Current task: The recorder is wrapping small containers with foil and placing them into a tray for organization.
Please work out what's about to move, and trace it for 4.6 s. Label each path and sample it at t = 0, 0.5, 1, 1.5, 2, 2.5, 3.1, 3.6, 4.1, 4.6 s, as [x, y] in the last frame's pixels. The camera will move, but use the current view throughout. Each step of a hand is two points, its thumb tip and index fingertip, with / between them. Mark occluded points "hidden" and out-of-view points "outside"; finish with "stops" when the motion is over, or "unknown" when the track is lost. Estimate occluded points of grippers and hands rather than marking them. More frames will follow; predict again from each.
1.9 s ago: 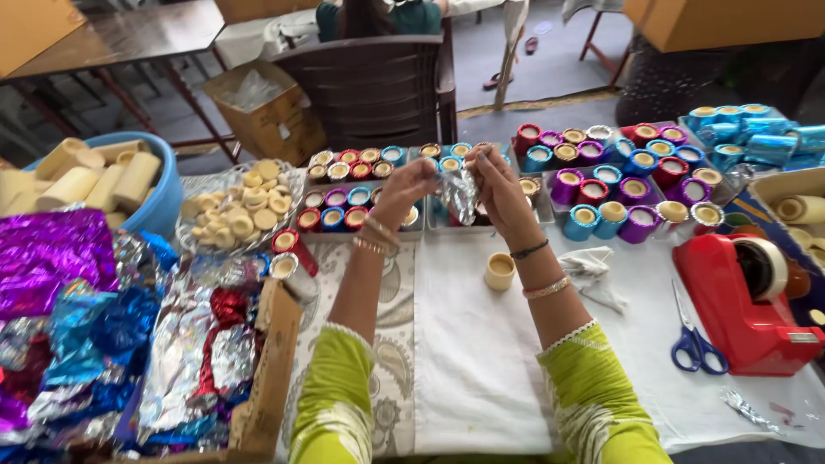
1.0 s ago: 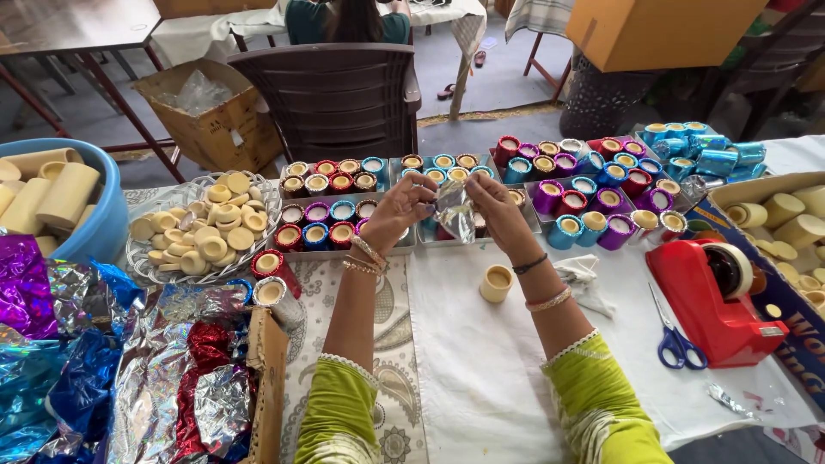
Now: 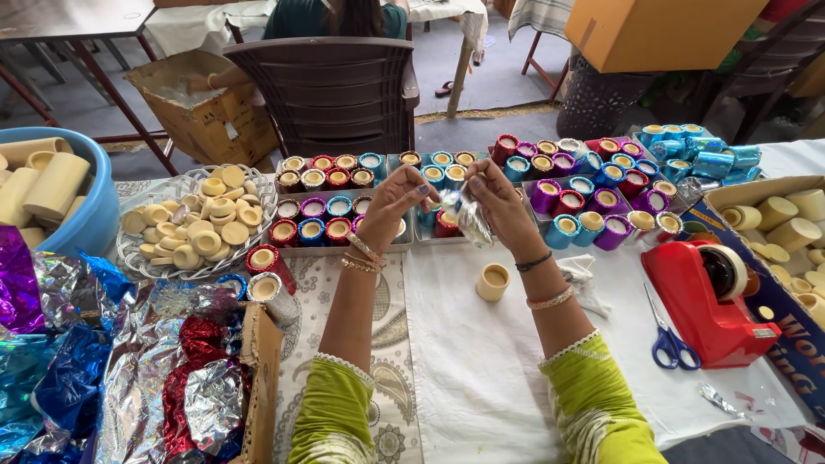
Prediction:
blue and silver foil sheet: [467, 214] [446, 218] [439, 216] [435, 216] [439, 219] [443, 215] [440, 204] [445, 200] [432, 213] [432, 217]
left hand: [426, 187]/[425, 188] [436, 191]/[433, 184] [431, 185]/[423, 168] [431, 180]/[424, 166] [433, 190]/[429, 171] [433, 189]/[430, 165] [421, 188]/[415, 149] [433, 184]/[426, 164] stops
right hand: [473, 178]/[471, 176] [453, 197]/[452, 188] [450, 207]/[454, 200] [448, 204]/[447, 191] [453, 198]/[451, 193] [446, 209]/[445, 195] [462, 185]/[463, 178] [460, 184]/[456, 177] [443, 218]/[441, 194] [444, 218]/[444, 209]

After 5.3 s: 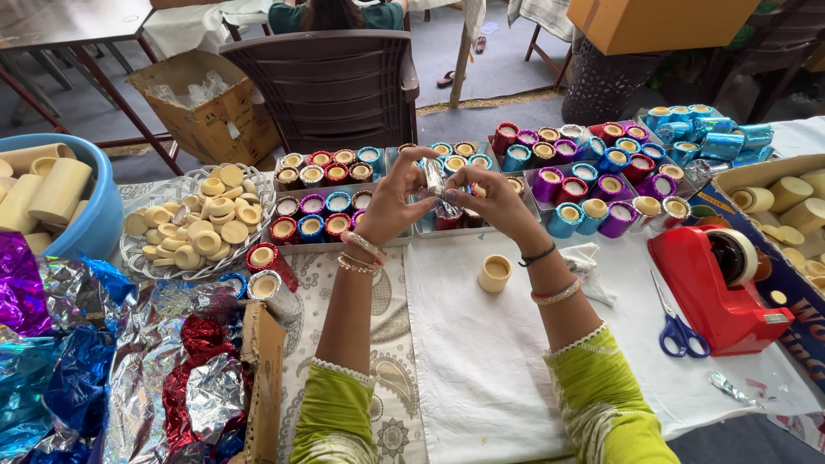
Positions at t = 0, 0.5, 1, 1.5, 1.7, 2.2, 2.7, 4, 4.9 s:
blue and silver foil sheet: [440, 189] [437, 180] [431, 158] [437, 178] [439, 180] [448, 196] [446, 201] [437, 225] [450, 224]
left hand: [440, 201]/[435, 154] [428, 188]/[424, 152] [410, 168]/[394, 140] [422, 174]/[412, 152] [430, 173]/[420, 160] [440, 179]/[434, 175] [440, 190]/[435, 186] [439, 194]/[437, 188] [438, 202]/[437, 200]
right hand: [447, 198]/[447, 195] [457, 198]/[458, 192] [477, 174]/[489, 167] [470, 177]/[476, 157] [451, 184]/[462, 163] [466, 171]/[465, 178] [467, 172]/[466, 169] [455, 194]/[458, 179] [462, 192]/[465, 169]

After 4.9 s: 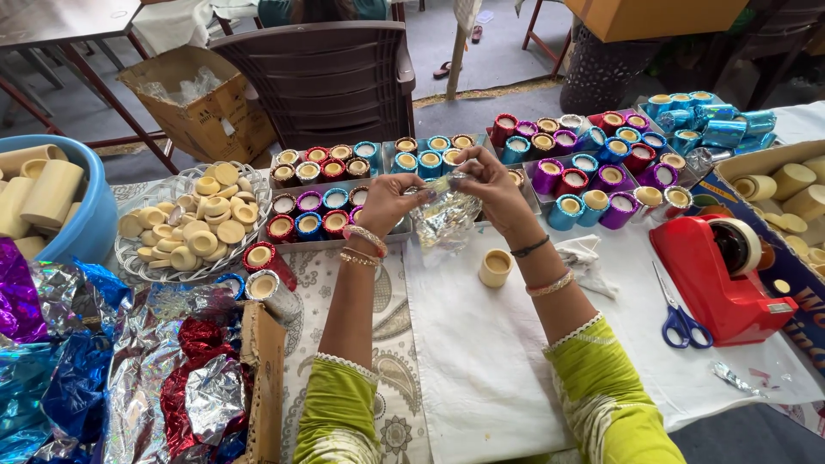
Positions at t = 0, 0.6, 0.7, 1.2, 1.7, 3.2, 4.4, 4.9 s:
blue and silver foil sheet: [445, 215] [439, 201] [441, 201] [452, 171] [453, 176] [448, 183] [447, 191] [446, 190]
left hand: [432, 194]/[431, 192] [422, 184]/[419, 182] [419, 181]/[415, 181] [426, 174]/[414, 169] [441, 185]/[438, 197] [448, 176]/[445, 166] [441, 173]/[440, 160] [440, 174]/[437, 167]
right hand: [455, 183]/[458, 160] [455, 181]/[454, 163] [456, 183]/[451, 176] [479, 153]/[478, 160] [486, 147]/[487, 157] [462, 173]/[463, 162] [458, 174]/[453, 160] [453, 176]/[448, 165]

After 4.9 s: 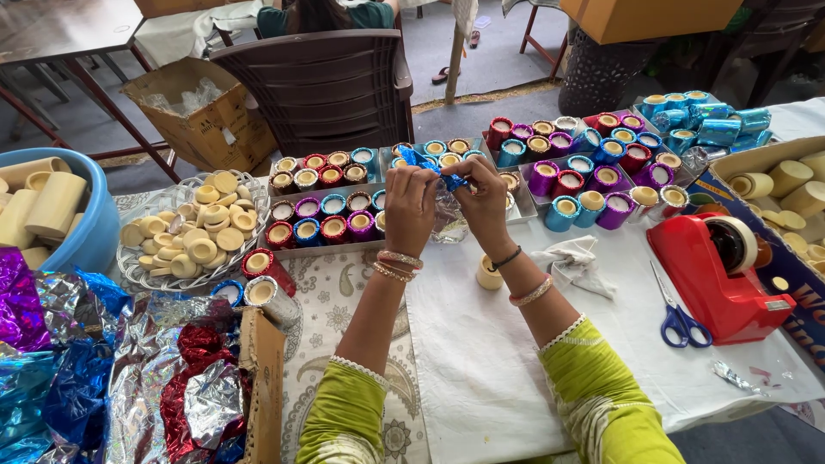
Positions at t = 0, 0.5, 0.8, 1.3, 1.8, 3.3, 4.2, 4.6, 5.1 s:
blue and silver foil sheet: [443, 196] [447, 200] [455, 223] [458, 228] [448, 220] [458, 235] [441, 238] [445, 274] [467, 274]
small cream cylindrical container: [489, 273] [489, 273] [489, 273] [489, 273] [489, 273] [489, 273] [489, 273] [502, 285] [530, 236]
left hand: [437, 180]/[434, 174] [432, 181]/[432, 176] [420, 171]/[415, 169] [437, 188]/[434, 185] [431, 179]/[430, 176] [438, 210]/[432, 199] [415, 210]/[412, 201] [427, 237]/[426, 224] [438, 247]/[438, 226]
right hand: [450, 182]/[445, 171] [457, 178]/[451, 166] [446, 188]/[447, 179] [448, 195]/[447, 172] [446, 203]/[442, 182] [446, 184]/[449, 180] [477, 247]/[476, 244] [500, 303]/[479, 267] [522, 240]/[518, 215]

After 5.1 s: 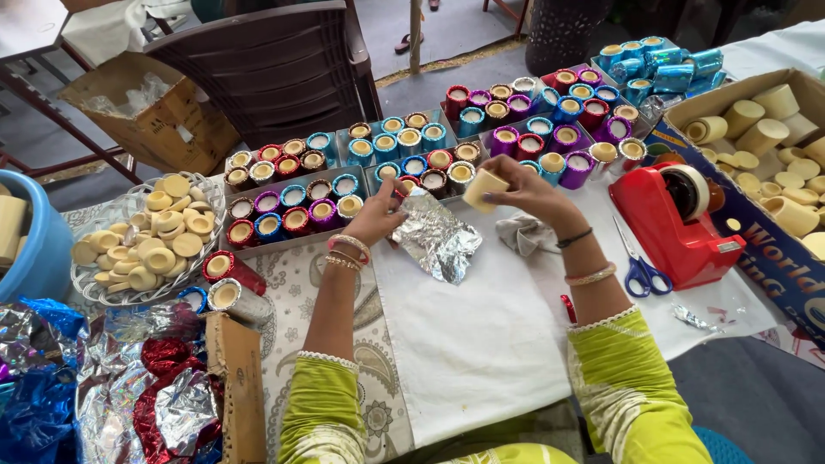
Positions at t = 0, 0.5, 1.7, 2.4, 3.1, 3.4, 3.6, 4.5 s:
blue and silver foil sheet: [436, 237] [430, 254] [451, 256] [446, 256] [436, 247] [432, 246] [425, 248] [416, 251]
small cream cylindrical container: [485, 191] [431, 244] [443, 262] hidden hidden hidden hidden [421, 237]
left hand: [404, 214]/[402, 193] [402, 239]/[402, 210] [446, 243]/[446, 214] [443, 262]/[443, 243] [426, 245]/[434, 207] [420, 246]/[426, 214] [416, 251]/[419, 229] [409, 242]/[411, 239]
right hand: [483, 197]/[478, 173] [426, 232]/[437, 234] [446, 222]/[449, 217] [442, 237]/[436, 221] [430, 243]/[437, 216] [435, 256]/[438, 230] [438, 248]/[433, 232] [436, 240]/[430, 231]

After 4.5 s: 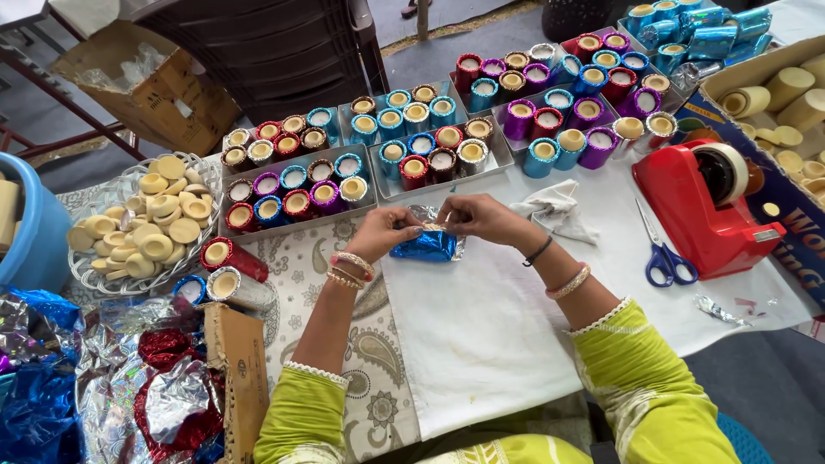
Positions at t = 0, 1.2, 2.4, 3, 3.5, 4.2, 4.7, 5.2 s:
right hand: [447, 230]/[441, 221] [430, 233]/[429, 203] [425, 228]/[427, 211] [432, 224]/[434, 211] [441, 227]/[434, 203] [435, 230]/[432, 217] [442, 212]/[436, 205] [434, 238]/[427, 217]

